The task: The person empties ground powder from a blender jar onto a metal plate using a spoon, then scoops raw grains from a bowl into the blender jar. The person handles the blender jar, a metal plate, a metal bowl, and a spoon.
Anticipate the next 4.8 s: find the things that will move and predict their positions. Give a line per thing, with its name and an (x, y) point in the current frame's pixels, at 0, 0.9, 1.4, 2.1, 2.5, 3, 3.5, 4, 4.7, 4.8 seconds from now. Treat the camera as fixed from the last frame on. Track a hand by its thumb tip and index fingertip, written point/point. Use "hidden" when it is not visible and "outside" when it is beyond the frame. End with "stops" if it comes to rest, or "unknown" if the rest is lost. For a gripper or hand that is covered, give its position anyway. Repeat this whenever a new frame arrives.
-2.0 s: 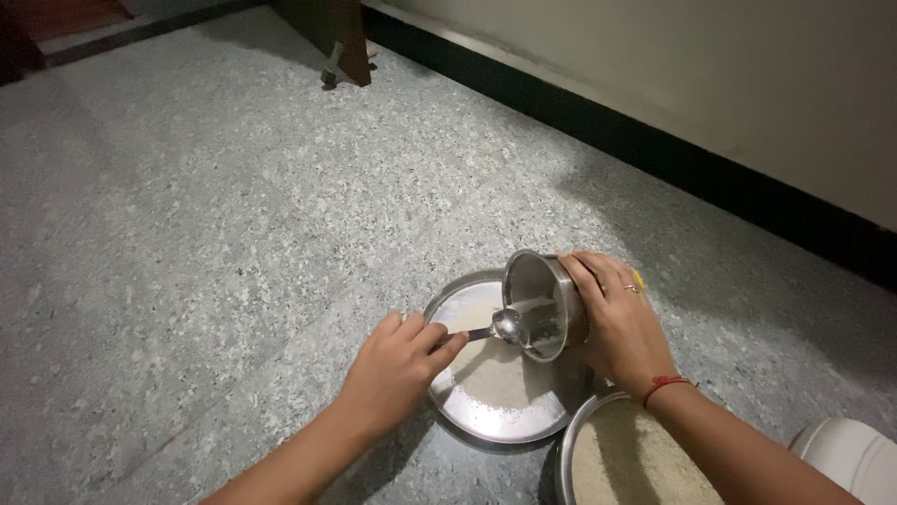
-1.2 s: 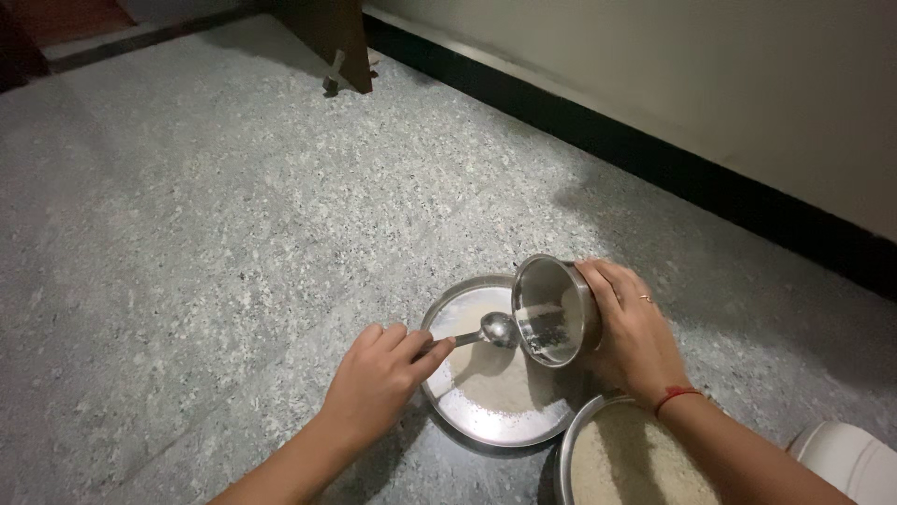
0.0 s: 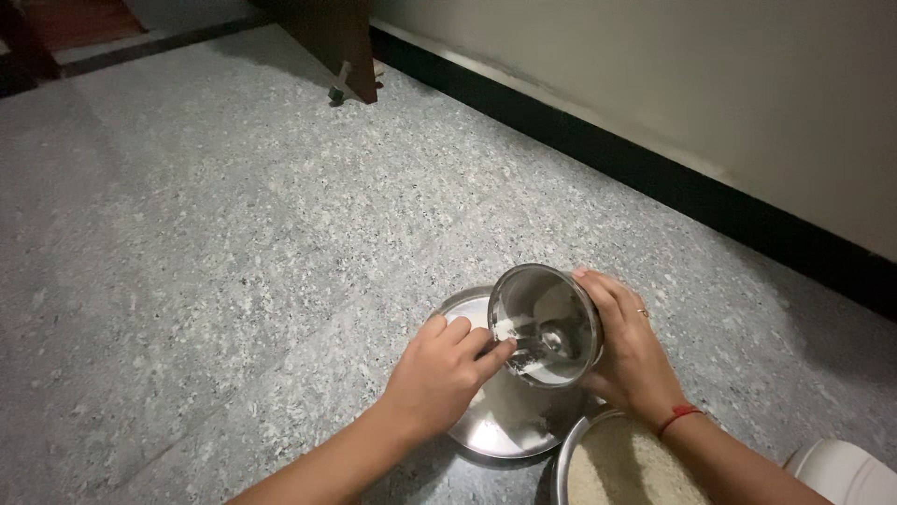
metal spoon: (517, 346) (525, 343) (525, 338) (517, 337) (511, 338) (496, 342) (483, 345) (471, 349) (500, 319) (504, 317)
left hand: (482, 367)/(508, 344) (490, 367)/(514, 342) (491, 359)/(513, 336) (485, 357)/(505, 332) (476, 360)/(498, 333) (460, 365)/(484, 340) (442, 367)/(469, 342) (428, 372)/(456, 346) (461, 343)/(486, 316) (465, 343)/(491, 313)
right hand: (554, 380)/(575, 276) (549, 372)/(569, 273) (551, 374)/(563, 274) (559, 361)/(563, 273) (560, 369)/(563, 273) (564, 361)/(564, 272) (560, 368)/(564, 274) (571, 360)/(574, 271) (550, 381)/(567, 279) (551, 380)/(567, 279)

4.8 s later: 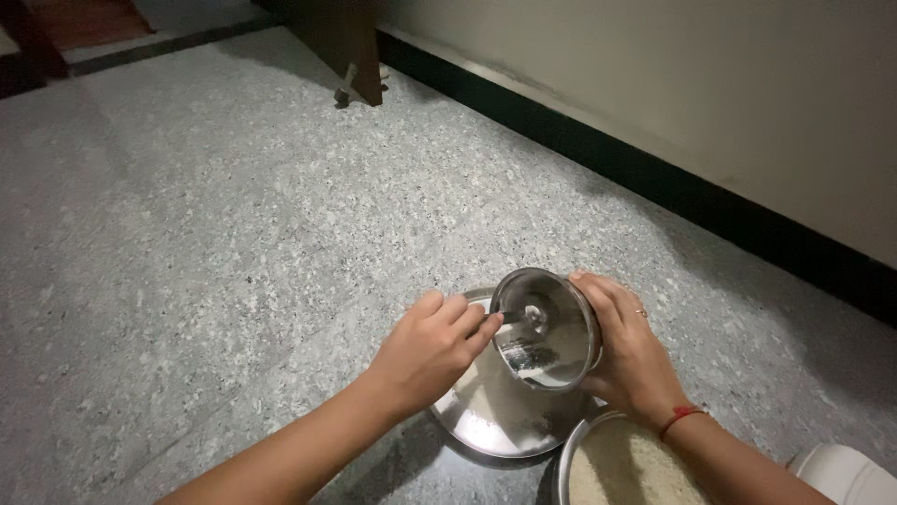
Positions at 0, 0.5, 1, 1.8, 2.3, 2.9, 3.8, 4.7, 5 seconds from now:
steel blender jar with yellow base: (556, 328) (551, 333) (549, 332) (551, 330) (553, 330) (559, 329) (569, 328) (578, 315) (568, 319)
metal spoon: (509, 317) (510, 313) (509, 321) (517, 328) (512, 333) (501, 337) (483, 344) (510, 324) (516, 318)
left hand: (470, 342)/(496, 312) (476, 341)/(501, 308) (473, 346)/(498, 316) (480, 349)/(503, 325) (475, 353)/(498, 329) (469, 355)/(491, 334) (444, 362)/(469, 339) (471, 344)/(496, 318) (483, 341)/(500, 315)
right hand: (554, 380)/(571, 280) (549, 388)/(564, 285) (545, 386)/(560, 281) (547, 377)/(556, 280) (558, 370)/(556, 280) (561, 372)/(565, 280) (577, 370)/(571, 276) (571, 367)/(604, 274) (560, 375)/(596, 274)

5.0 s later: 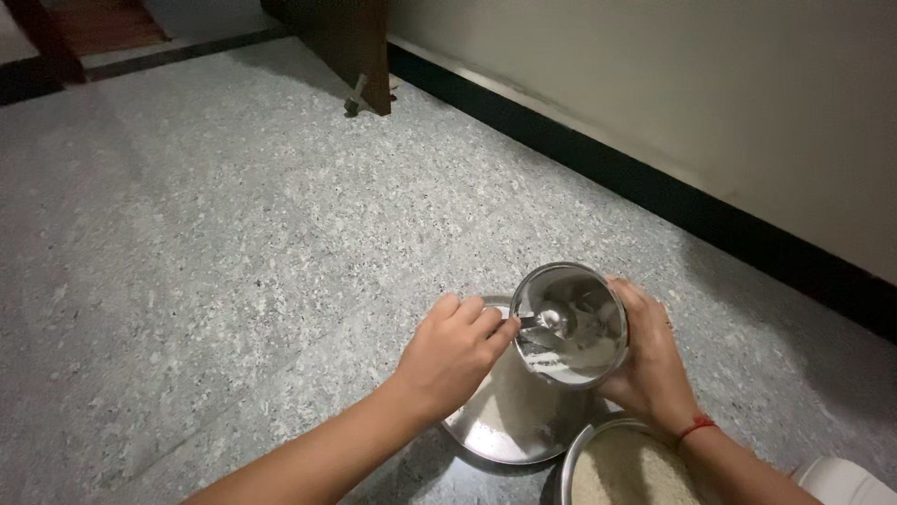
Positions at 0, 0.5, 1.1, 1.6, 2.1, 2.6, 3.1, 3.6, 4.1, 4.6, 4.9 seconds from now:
metal spoon: (526, 323) (520, 324) (524, 332) (532, 339) (532, 336) (523, 334) (511, 340) (501, 342) (491, 346) (481, 342) (497, 328)
left hand: (493, 345)/(510, 319) (488, 349)/(507, 321) (494, 353)/(514, 331) (500, 352)/(522, 338) (502, 353)/(521, 335) (491, 350)/(511, 331) (478, 354)/(500, 339) (466, 355)/(489, 340) (453, 365)/(476, 346) (439, 358)/(467, 339) (453, 349)/(481, 325)
right hand: (567, 380)/(604, 281) (552, 379)/(587, 279) (553, 383)/(582, 280) (557, 390)/(575, 278) (560, 383)/(571, 285) (564, 375)/(566, 280) (564, 369)/(561, 283) (567, 382)/(564, 278) (573, 378)/(569, 280) (570, 373)/(587, 273) (570, 373)/(600, 281)

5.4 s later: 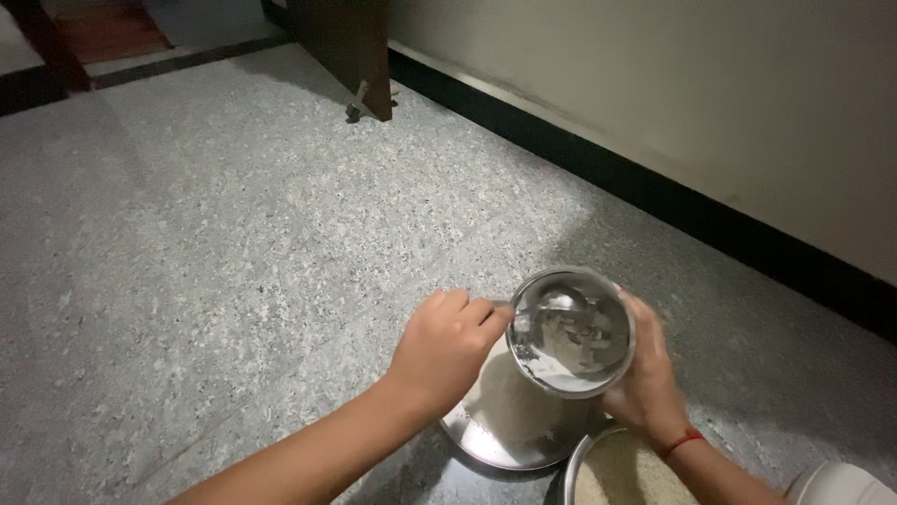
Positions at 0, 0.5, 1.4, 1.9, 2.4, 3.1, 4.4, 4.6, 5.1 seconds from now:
steel blender jar with yellow base: (576, 334) (569, 336) (560, 355) (564, 370) (568, 367) (566, 353) (567, 341) (561, 338) (568, 332)
metal spoon: (519, 309) (533, 322) (541, 299) (563, 315) (586, 332) (556, 302) (532, 302) stops
left hand: (488, 332)/(507, 312) (503, 347)/(519, 325) (525, 304)/(524, 307) (571, 328)/(568, 321) (547, 336)/(534, 328) (535, 307)/(544, 303) (495, 317)/(517, 305) (497, 317)/(518, 305) (492, 330)/(515, 307)
right hand: (564, 379)/(615, 288) (555, 390)/(606, 291) (547, 410)/(585, 302) (553, 415)/(586, 306) (553, 409)/(588, 299) (562, 414)/(593, 302) (561, 401)/(588, 290) (557, 389)/(571, 287) (573, 365)/(567, 286)

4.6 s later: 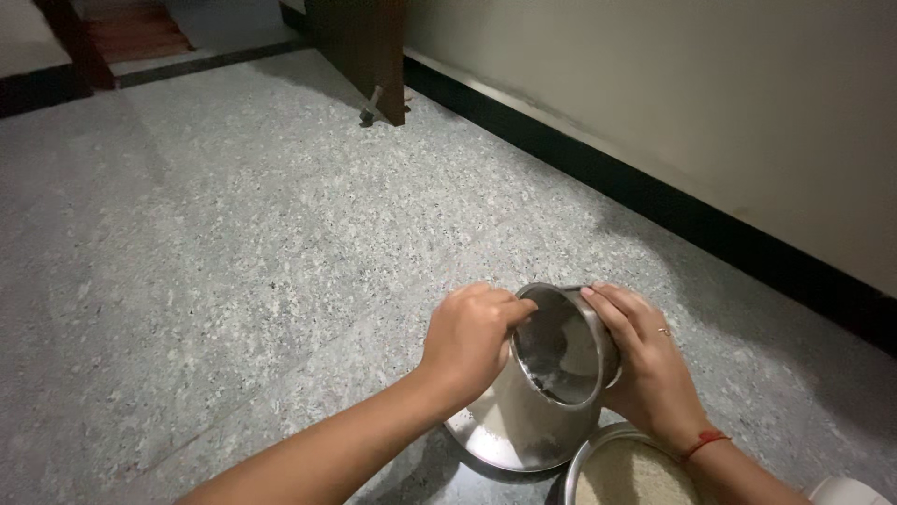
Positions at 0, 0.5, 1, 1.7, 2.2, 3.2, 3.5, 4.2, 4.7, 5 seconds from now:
steel blender jar with yellow base: (573, 345) (580, 339) (591, 334) (576, 334) stops
metal spoon: (541, 309) (540, 309) (519, 322) (532, 342) (533, 344) (533, 342) (531, 344) (503, 361) (486, 369) (488, 354)
left hand: (510, 322)/(531, 311) (505, 334)/(529, 312) (481, 346)/(505, 323) (493, 364)/(519, 341) (497, 369)/(521, 348) (502, 370)/(524, 349) (494, 369)/(519, 350) (463, 382)/(487, 365) (438, 386)/(468, 373) (444, 380)/(470, 360)
right hand: (568, 396)/(585, 294) (585, 372)/(581, 293) (587, 380)/(599, 287) (579, 377)/(580, 287) (579, 373)/(575, 281) (579, 380)/(552, 295) (586, 376)/(555, 294) (583, 378)/(551, 298) (575, 388)/(551, 300) (580, 372)/(533, 305)

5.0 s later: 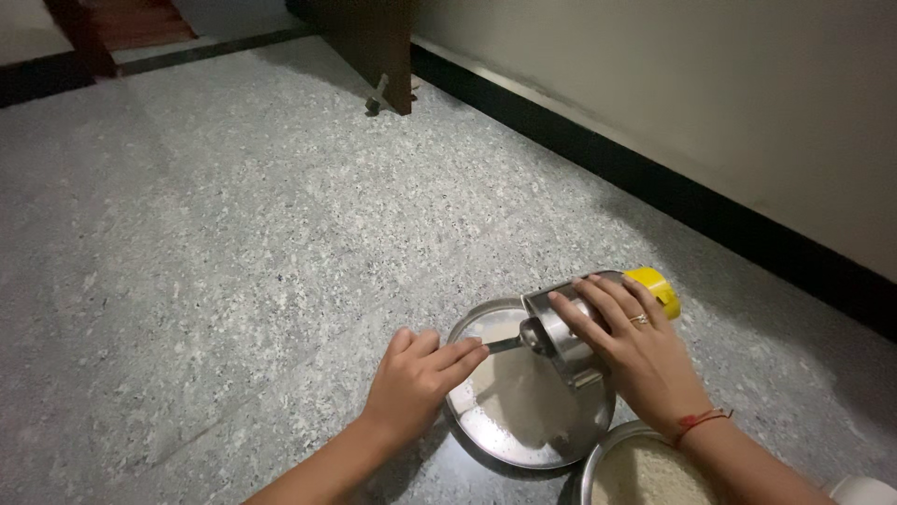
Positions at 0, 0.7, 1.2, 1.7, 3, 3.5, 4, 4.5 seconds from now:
steel blender jar with yellow base: (589, 324) (582, 320) (590, 318) (575, 314) (599, 323) (625, 318) (650, 329) (710, 379)
metal spoon: (500, 345) (523, 335) (500, 363) (511, 342) (522, 334) (550, 339) (575, 341) (627, 358)
left hand: (455, 370)/(481, 350) (492, 357)/(514, 339) (460, 388)/(484, 367) (479, 368)/(501, 343) (488, 357)/(503, 341) (515, 350)/(523, 339) (546, 337)/(550, 327) (601, 337)/(601, 331)
right hand: (592, 363)/(545, 296) (590, 359)/(531, 293) (609, 353)/(534, 292) (592, 354)/(516, 307) (594, 354)/(579, 278) (601, 380)/(657, 268) (613, 389)/(711, 293) (659, 442)/(758, 345)

